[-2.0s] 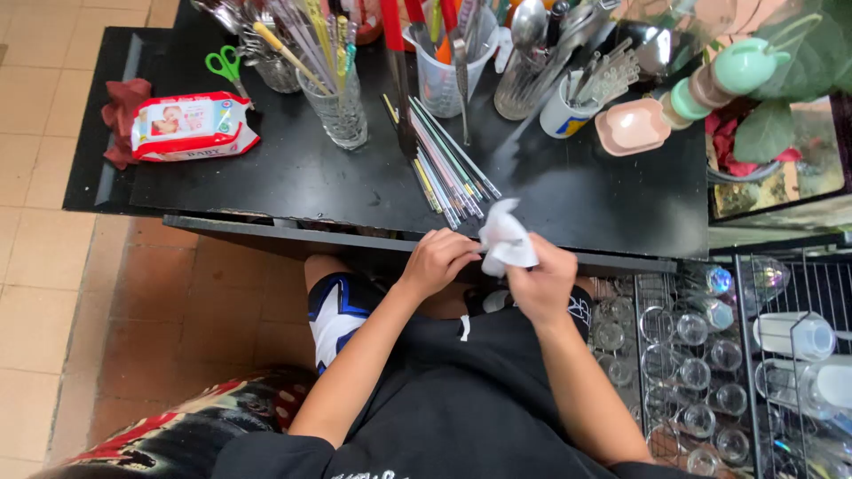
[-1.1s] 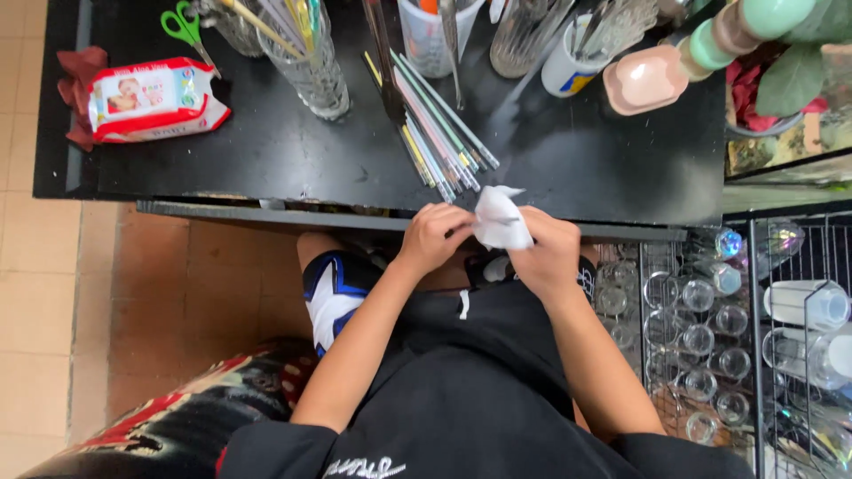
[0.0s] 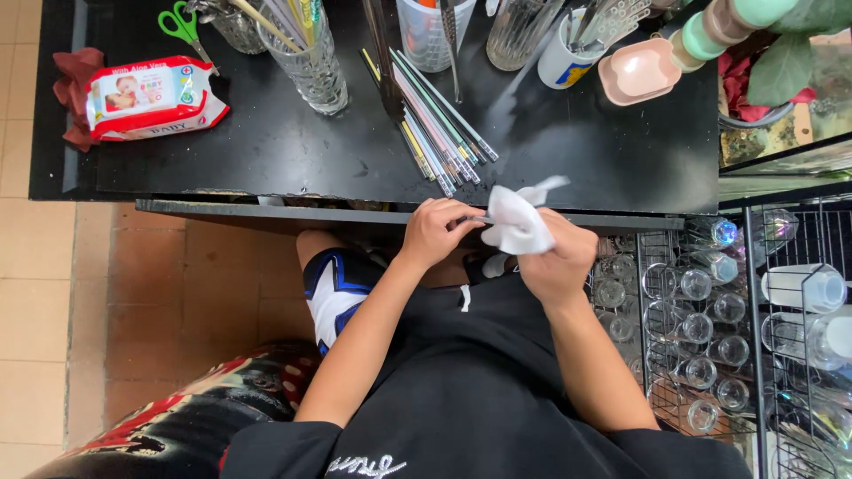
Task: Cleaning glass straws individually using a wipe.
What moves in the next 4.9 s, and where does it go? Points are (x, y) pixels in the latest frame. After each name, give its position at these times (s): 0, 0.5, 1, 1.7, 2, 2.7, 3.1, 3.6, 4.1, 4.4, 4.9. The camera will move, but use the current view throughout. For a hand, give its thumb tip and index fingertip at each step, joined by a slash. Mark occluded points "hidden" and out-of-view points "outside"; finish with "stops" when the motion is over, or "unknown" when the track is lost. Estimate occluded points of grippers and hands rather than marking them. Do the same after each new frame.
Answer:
white wet wipe: (518, 220) (486, 213) (526, 221) (525, 235) (494, 221) (457, 291) (468, 294) (456, 299) (498, 255) (554, 219) (554, 240)
pale blue straw-like stick: (489, 220) (482, 220) (496, 225) (495, 226) (481, 225) (433, 225) (425, 229) (442, 233) (534, 230) (520, 235) (385, 180)
left hand: (480, 227)/(480, 217) (472, 226)/(466, 220) (482, 228)/(481, 220) (480, 228)/(482, 220) (477, 229)/(472, 224) (437, 233)/(442, 224) (435, 242)/(431, 228) (449, 254)/(447, 239) (463, 283)/(460, 276) (450, 278)/(453, 267) (374, 249)/(383, 246)
right hand: (515, 225)/(513, 218) (487, 227)/(483, 213) (530, 225)/(524, 210) (523, 240)/(525, 233) (499, 234)/(493, 224) (465, 289)/(455, 289) (474, 283)/(461, 289) (459, 296)/(449, 295) (510, 254)/(497, 237) (562, 208)/(556, 197) (569, 221)/(552, 210)

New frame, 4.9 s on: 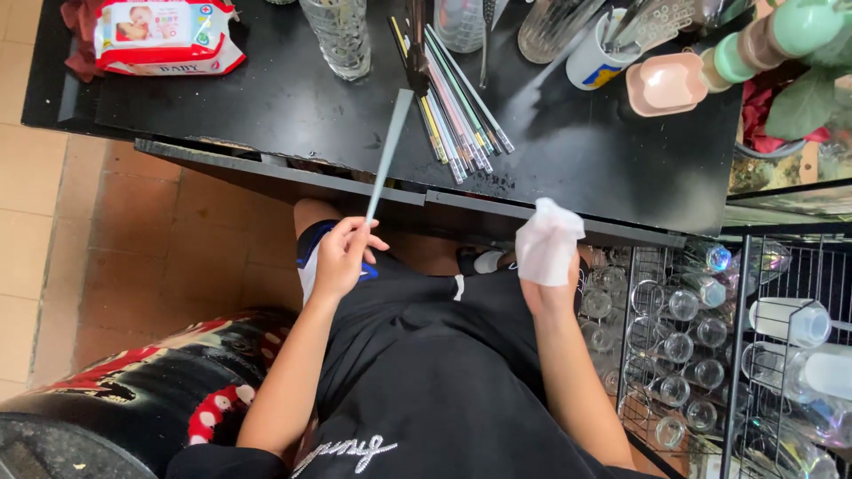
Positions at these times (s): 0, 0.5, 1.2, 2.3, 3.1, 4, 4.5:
white wet wipe: (547, 243) (496, 251) (508, 236) (498, 246) (486, 256) (461, 257) (508, 256)
pale blue straw-like stick: (387, 157) (406, 104) (430, 93) stops
yellow straw-like stick: hidden hidden hidden (488, 251) (462, 260) stops
left hand: (366, 227)/(375, 225) (423, 169)/(416, 159) outside (467, 264)/(468, 260) (450, 261)/(448, 253) (446, 266)/(425, 266) (448, 265)/(450, 256)
right hand: (565, 226)/(550, 213) (512, 241)/(492, 226) (523, 228)/(502, 217) (504, 252)/(499, 230) (490, 263)/(488, 250) (463, 272)/(464, 260) (497, 252)/(503, 242)

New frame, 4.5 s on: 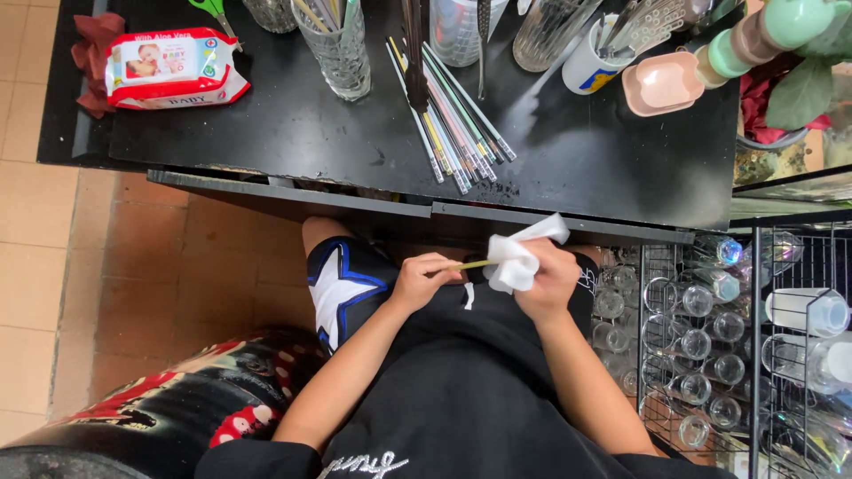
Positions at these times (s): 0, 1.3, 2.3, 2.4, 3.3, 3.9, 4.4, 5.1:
white wet wipe: (516, 258) (509, 170) (495, 202) (495, 198) (504, 189) (489, 194) (547, 186) (524, 193)
yellow straw-like stick: (477, 263) (495, 182) (491, 204) (490, 202) (497, 190) (481, 201) (502, 201) (495, 207)
left hand: (457, 272)/(459, 263) (480, 209)/(474, 199) (472, 210)/(476, 203) (475, 209)/(476, 200) (477, 207)/(481, 199) (470, 210)/(474, 202) (480, 210)/(480, 202) (481, 213)/(485, 205)
right hand: (505, 255)/(510, 245) (505, 185)/(507, 165) (494, 211)/(495, 204) (495, 213)/(494, 204) (507, 200)/(508, 190) (489, 206)/(488, 194) (534, 196)/(536, 183) (518, 203)/(521, 187)

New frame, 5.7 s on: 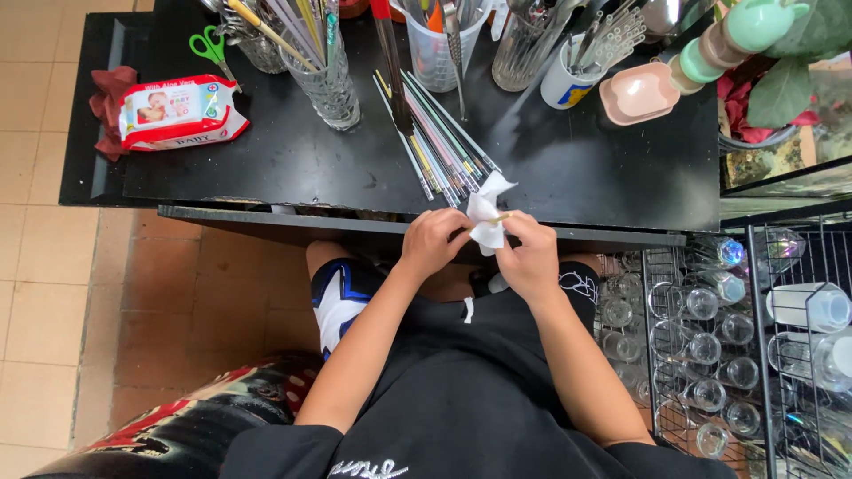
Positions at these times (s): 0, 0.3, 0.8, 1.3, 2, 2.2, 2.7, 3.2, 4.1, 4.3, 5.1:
white wet wipe: (487, 213) (513, 207) (483, 217) (521, 202) (526, 216) (525, 203) (499, 211) (496, 205) (577, 221) (536, 252) (499, 269)
yellow straw-like stick: (478, 222) (487, 224) (475, 225) (491, 221) (495, 224) (493, 222) (492, 215) (486, 221) (400, 167) (370, 171) (390, 144)
left hand: (472, 233)/(468, 228) (472, 233)/(475, 224) (461, 235)/(465, 229) (473, 232)/(473, 225) (471, 234)/(472, 226) (472, 233)/(473, 224) (471, 234)/(470, 226) (469, 234)/(471, 227) (432, 246)/(431, 229) (409, 240)/(394, 212) (421, 199)/(394, 171)
right hand: (495, 231)/(491, 218) (512, 220)/(512, 205) (480, 234)/(479, 218) (512, 210)/(513, 198) (524, 213)/(526, 202) (520, 210)/(519, 202) (499, 218)/(496, 204) (492, 221)/(490, 208) (591, 228)/(593, 213) (544, 254)/(539, 241) (510, 274)/(501, 259)

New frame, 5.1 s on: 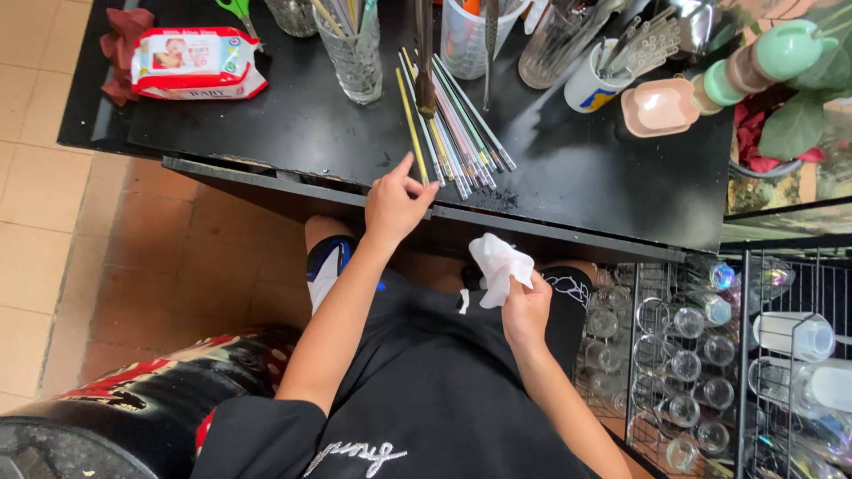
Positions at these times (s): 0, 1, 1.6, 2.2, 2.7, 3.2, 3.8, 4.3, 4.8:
white wet wipe: (501, 267) (521, 269) (507, 252) (456, 281) (508, 265) (554, 222) (498, 208) (548, 206) (512, 213)
mint green straw-like stick: hidden (401, 92) (485, 277) (453, 279) (473, 284) (503, 237) (488, 215) (507, 220) (499, 216)
left hand: (435, 186)/(411, 154) (451, 188)/(467, 169) (460, 297)/(457, 282) (451, 295)/(439, 289) (449, 286)/(456, 281) (478, 246)/(481, 237) (475, 225)/(478, 215) (489, 228)/(492, 223) (486, 226)/(495, 215)
right hand: (510, 274)/(504, 258) (526, 262)/(520, 244) (509, 257)/(504, 234) (462, 288)/(455, 274) (505, 279)/(503, 271) (560, 226)/(556, 211) (491, 216)/(493, 202) (545, 206)/(539, 196) (509, 228)/(506, 208)

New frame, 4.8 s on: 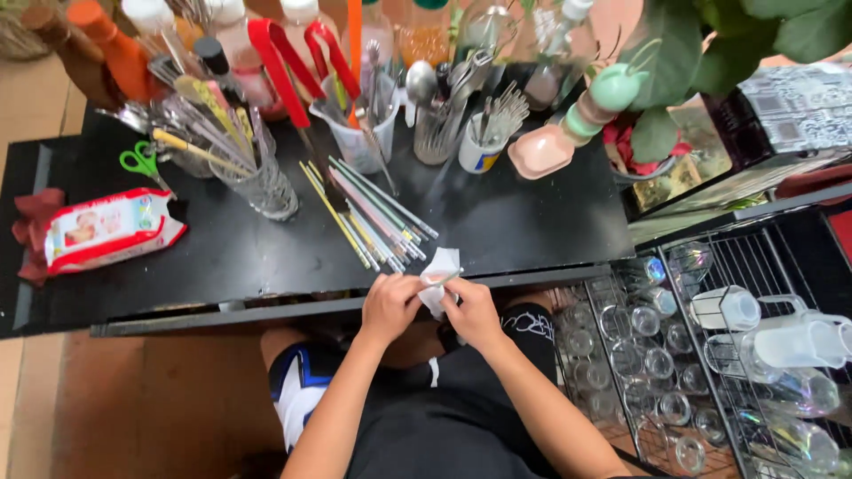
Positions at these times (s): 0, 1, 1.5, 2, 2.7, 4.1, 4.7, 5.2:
white wet wipe: (438, 279) (447, 268) (438, 267) (459, 265) (463, 274) (435, 278) (448, 275) (449, 270)
right hand: (440, 293)/(431, 277) (453, 278)/(447, 259) (435, 283)/(430, 268) (458, 278)/(449, 269) (470, 291)/(469, 280) (435, 295)/(430, 280) (451, 280)/(449, 270) (453, 271)/(448, 260)

